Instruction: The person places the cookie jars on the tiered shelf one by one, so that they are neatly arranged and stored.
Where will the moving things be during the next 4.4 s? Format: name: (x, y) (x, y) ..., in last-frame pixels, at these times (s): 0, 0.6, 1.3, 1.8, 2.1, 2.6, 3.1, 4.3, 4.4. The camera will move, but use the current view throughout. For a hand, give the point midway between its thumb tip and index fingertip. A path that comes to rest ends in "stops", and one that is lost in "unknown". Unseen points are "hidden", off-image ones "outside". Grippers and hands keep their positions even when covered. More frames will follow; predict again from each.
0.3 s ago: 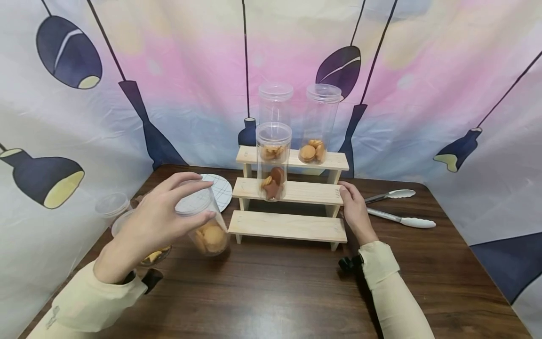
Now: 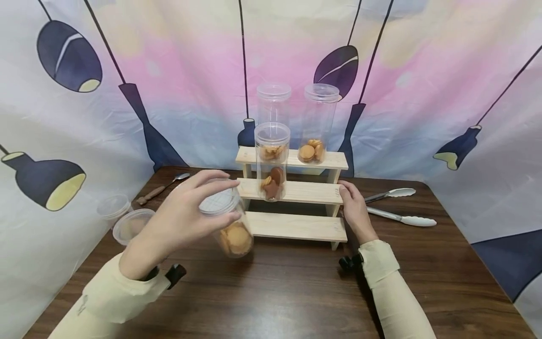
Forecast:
tall clear jar of round cookies: (229, 225) (293, 201) (314, 173) (315, 170) stops
left hand: (232, 199) (300, 186) (330, 154) (330, 148) (332, 143) (332, 139) (331, 137) (332, 143) (324, 140)

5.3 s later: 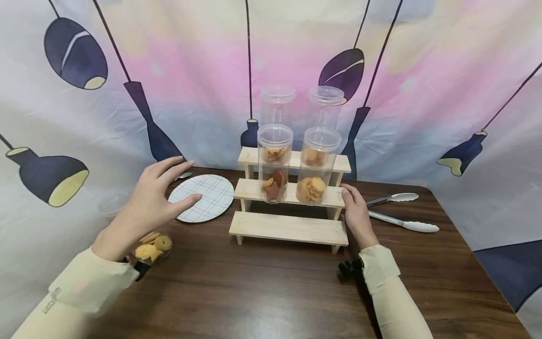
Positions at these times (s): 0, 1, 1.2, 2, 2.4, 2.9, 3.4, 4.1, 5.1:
short wide clear jar of yellow cookies: (147, 239) (149, 236) (148, 237) (149, 238) (149, 238) (165, 232) (210, 226) (254, 221) (270, 218)
left hand: (188, 181) (153, 221) (151, 224) (151, 224) (151, 224) (167, 217) (213, 215) (261, 217) (279, 212)

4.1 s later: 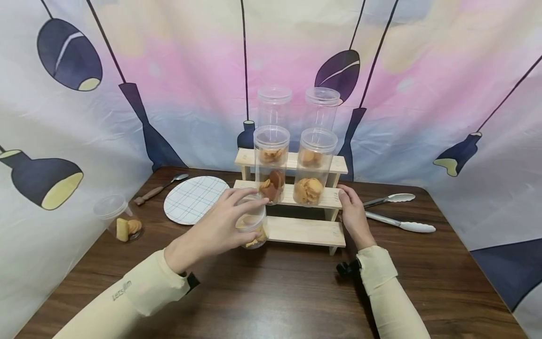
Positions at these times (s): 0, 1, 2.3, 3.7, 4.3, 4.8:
short wide clear jar of yellow cookies: (251, 222) (267, 220) stops
left hand: (257, 218) (276, 213) (277, 211) (276, 211) (238, 213) (146, 191)

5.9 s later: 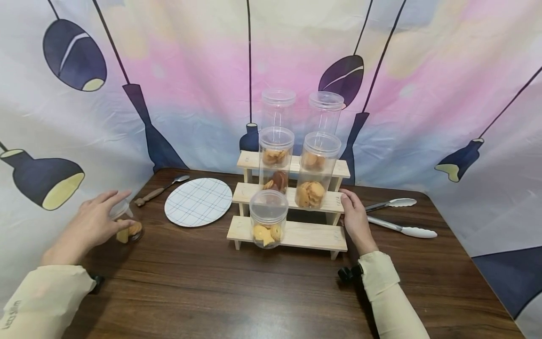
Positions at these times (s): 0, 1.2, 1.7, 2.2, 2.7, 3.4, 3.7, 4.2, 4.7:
small clear jar of mixed biscuits: (121, 220) (123, 221) (136, 221) (165, 229) (199, 242) (259, 258) (282, 256) (302, 242) (313, 232)
left hand: (124, 205) (124, 207) (137, 206) (168, 216) (204, 231) (265, 252) (287, 254) (309, 241) (322, 233)

